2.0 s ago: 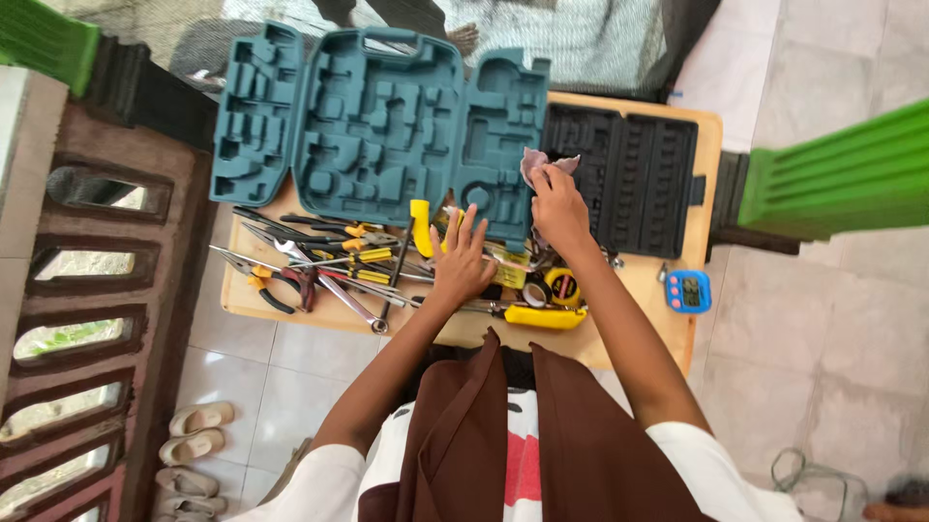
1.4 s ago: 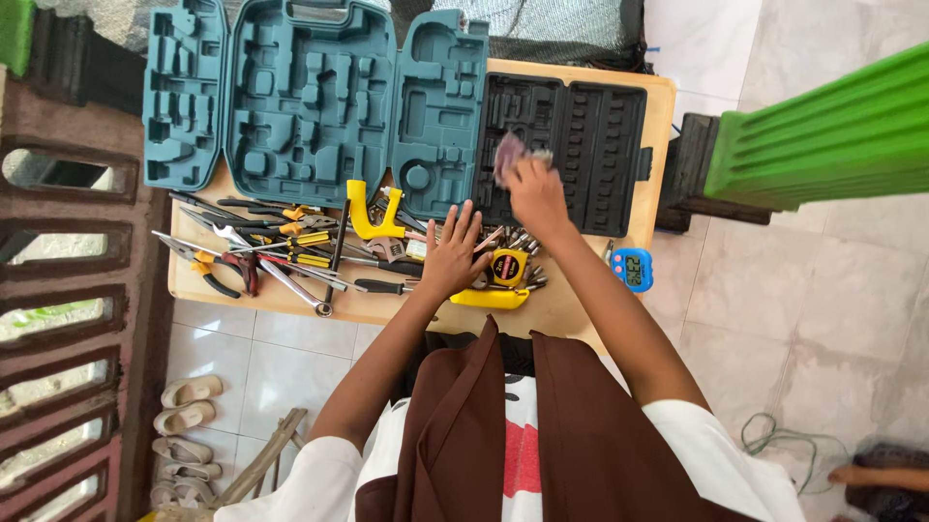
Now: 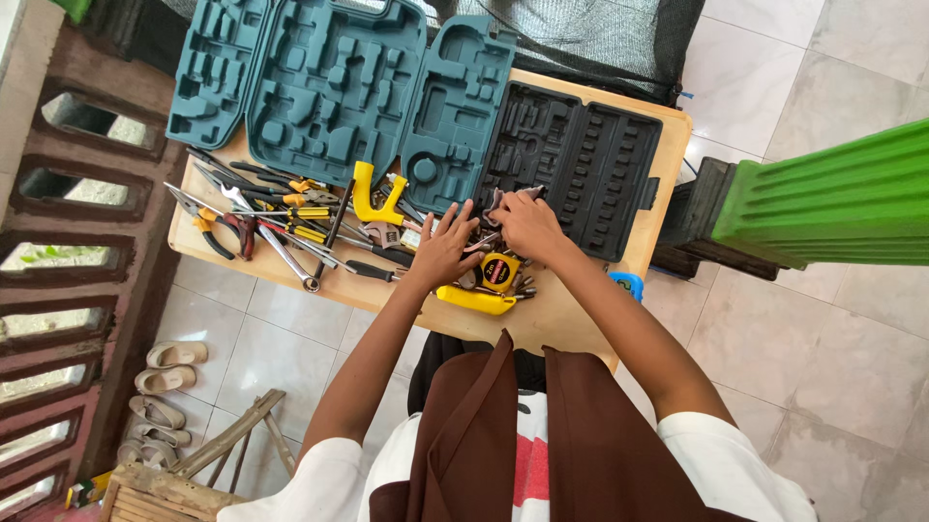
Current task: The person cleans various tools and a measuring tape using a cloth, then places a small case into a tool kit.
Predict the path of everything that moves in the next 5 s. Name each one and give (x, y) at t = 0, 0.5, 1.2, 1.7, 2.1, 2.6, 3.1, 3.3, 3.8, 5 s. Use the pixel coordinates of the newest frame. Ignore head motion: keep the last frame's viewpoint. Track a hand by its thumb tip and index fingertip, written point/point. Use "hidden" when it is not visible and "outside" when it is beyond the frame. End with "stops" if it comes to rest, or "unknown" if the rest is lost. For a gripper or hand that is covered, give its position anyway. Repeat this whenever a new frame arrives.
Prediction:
small pinkish-grey cloth: (514, 197) (522, 198) (551, 180) (569, 119) (557, 140) (558, 145) (577, 146) (564, 136) (580, 150) (573, 153)
left hand: (481, 256)/(474, 221) (483, 256)/(477, 222) (513, 256)/(511, 217) (514, 259)/(520, 226) stops
right hand: (507, 225)/(491, 218) (498, 229)/(487, 217) (547, 215)/(550, 192) (564, 141)/(562, 130) (559, 163)/(550, 151) (571, 201)/(544, 166) (580, 137)/(578, 125) (558, 153)/(550, 147) (567, 146)/(554, 143) (563, 133)/(565, 128)

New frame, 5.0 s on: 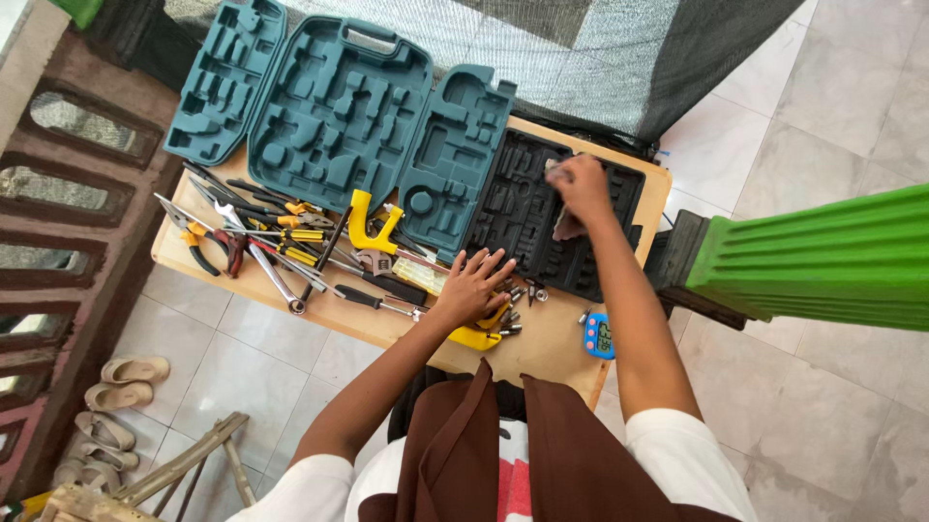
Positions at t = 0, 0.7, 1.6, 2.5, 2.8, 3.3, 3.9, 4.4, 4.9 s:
small pinkish-grey cloth: (562, 196) (561, 194) (549, 205) (548, 224) (548, 227) (546, 233) (597, 170) (576, 228) (581, 188)
right hand: (553, 177)/(555, 172) (536, 213)/(538, 205) (539, 233)/(536, 227) (529, 253)/(523, 245) (524, 259)/(520, 253) (530, 271)/(524, 264) (571, 189)/(567, 184) (556, 258)/(554, 261) (570, 215)/(564, 194)

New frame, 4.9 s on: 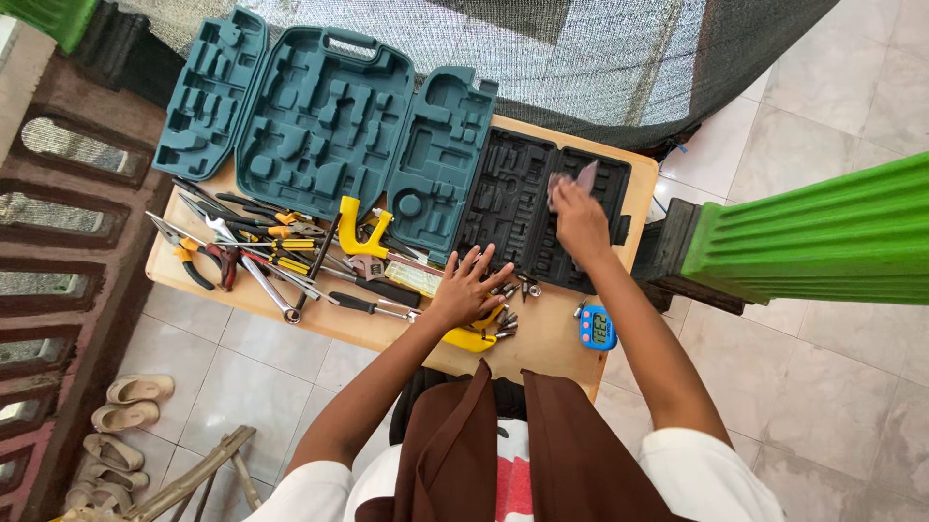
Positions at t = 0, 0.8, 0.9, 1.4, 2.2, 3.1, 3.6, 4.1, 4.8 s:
small pinkish-grey cloth: (572, 183) (559, 162) (563, 158) (565, 220) (571, 229) (573, 221) (576, 193) (556, 198) (570, 231)
right hand: (562, 210)/(555, 190) (565, 162)/(561, 162) (560, 173)/(557, 171) (542, 249)/(537, 246) (539, 265)/(530, 258) (539, 249)/(538, 242) (549, 223)/(547, 212) (540, 234)/(539, 232) (543, 246)/(542, 228)

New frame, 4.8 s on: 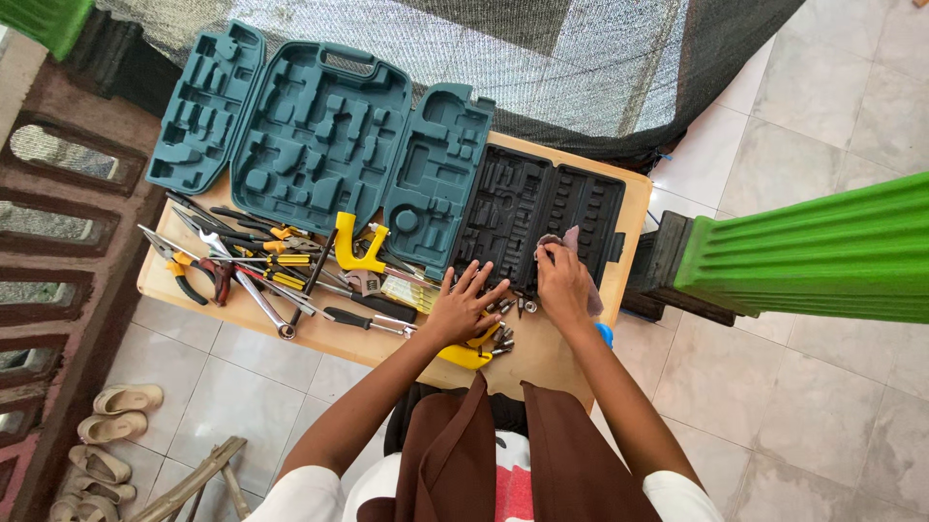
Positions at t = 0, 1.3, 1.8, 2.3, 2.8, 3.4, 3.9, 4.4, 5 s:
small pinkish-grey cloth: (568, 249) (553, 211) (570, 197) (563, 246) (573, 203) (558, 217) (555, 230) (561, 186) (549, 178)
right hand: (541, 265)/(540, 247) (546, 209)/(536, 206) (542, 207)/(539, 203) (533, 263)/(526, 256) (553, 208)/(552, 178) (511, 230)/(544, 196) (509, 252)/(530, 218) (516, 194)/(544, 159) (522, 205)/(531, 166)

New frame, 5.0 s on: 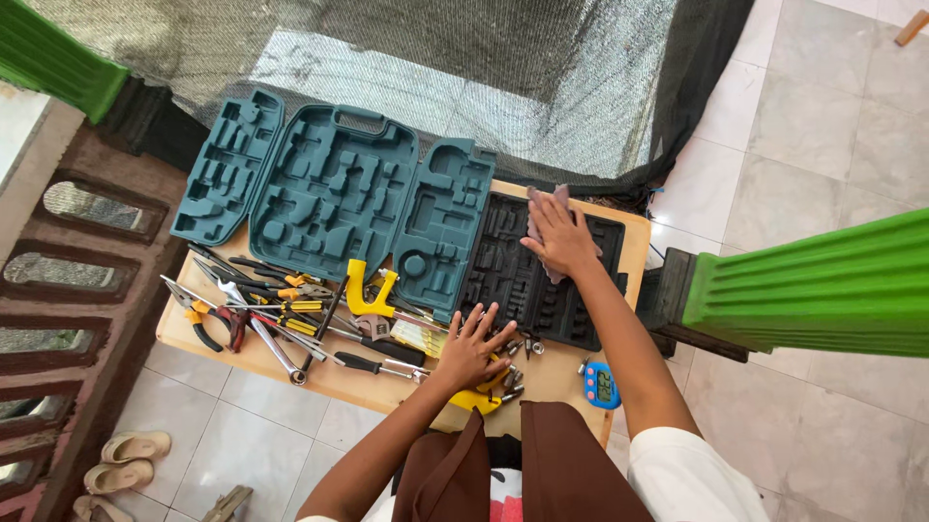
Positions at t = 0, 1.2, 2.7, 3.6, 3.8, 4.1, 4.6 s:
small pinkish-grey cloth: (549, 215) (575, 230) (543, 319) (545, 309) (578, 263) (595, 234) (582, 298)
right hand: (523, 242)/(531, 204) (580, 221)/(578, 204) (555, 333)/(552, 315) (561, 308)/(557, 294) (593, 257)/(588, 247) (601, 239)/(604, 220) (597, 298)/(590, 294)

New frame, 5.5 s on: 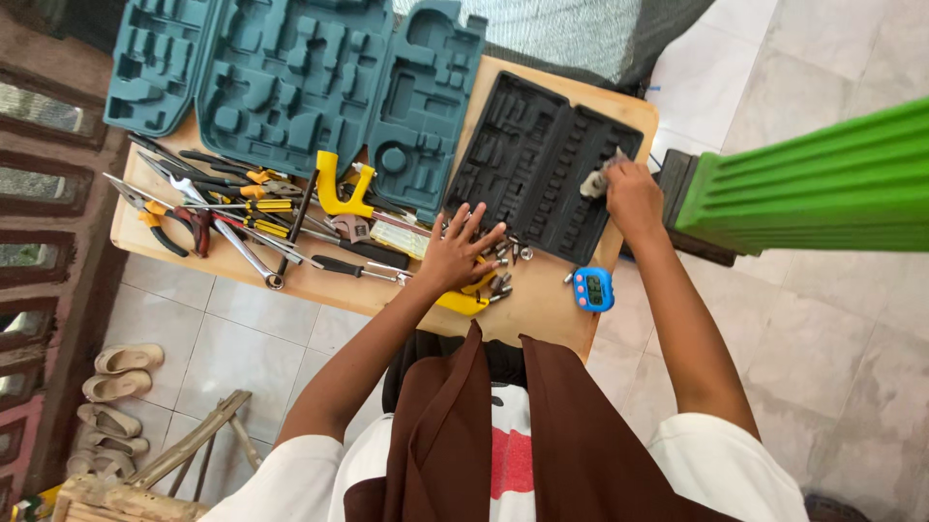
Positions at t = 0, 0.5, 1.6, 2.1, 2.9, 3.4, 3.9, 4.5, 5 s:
small pinkish-grey cloth: (599, 178) (594, 137) (541, 187) (529, 111) (525, 107) (491, 167) (444, 122) (398, 107) (400, 102)
left hand: (497, 265)/(502, 225) (499, 263)/(502, 220) (501, 262)/(504, 219) (503, 263)/(506, 221) (503, 263)/(504, 220) (502, 262)/(505, 220) (455, 243)/(449, 200) (444, 251)/(447, 205) (445, 253)/(447, 207)
right hand: (611, 182)/(606, 175) (609, 123)/(605, 118) (547, 211)/(552, 199) (552, 109)/(542, 93) (536, 103)/(527, 97) (500, 178)/(485, 172) (459, 126)/(456, 113) (408, 105)/(404, 105) (406, 106)/(408, 106)

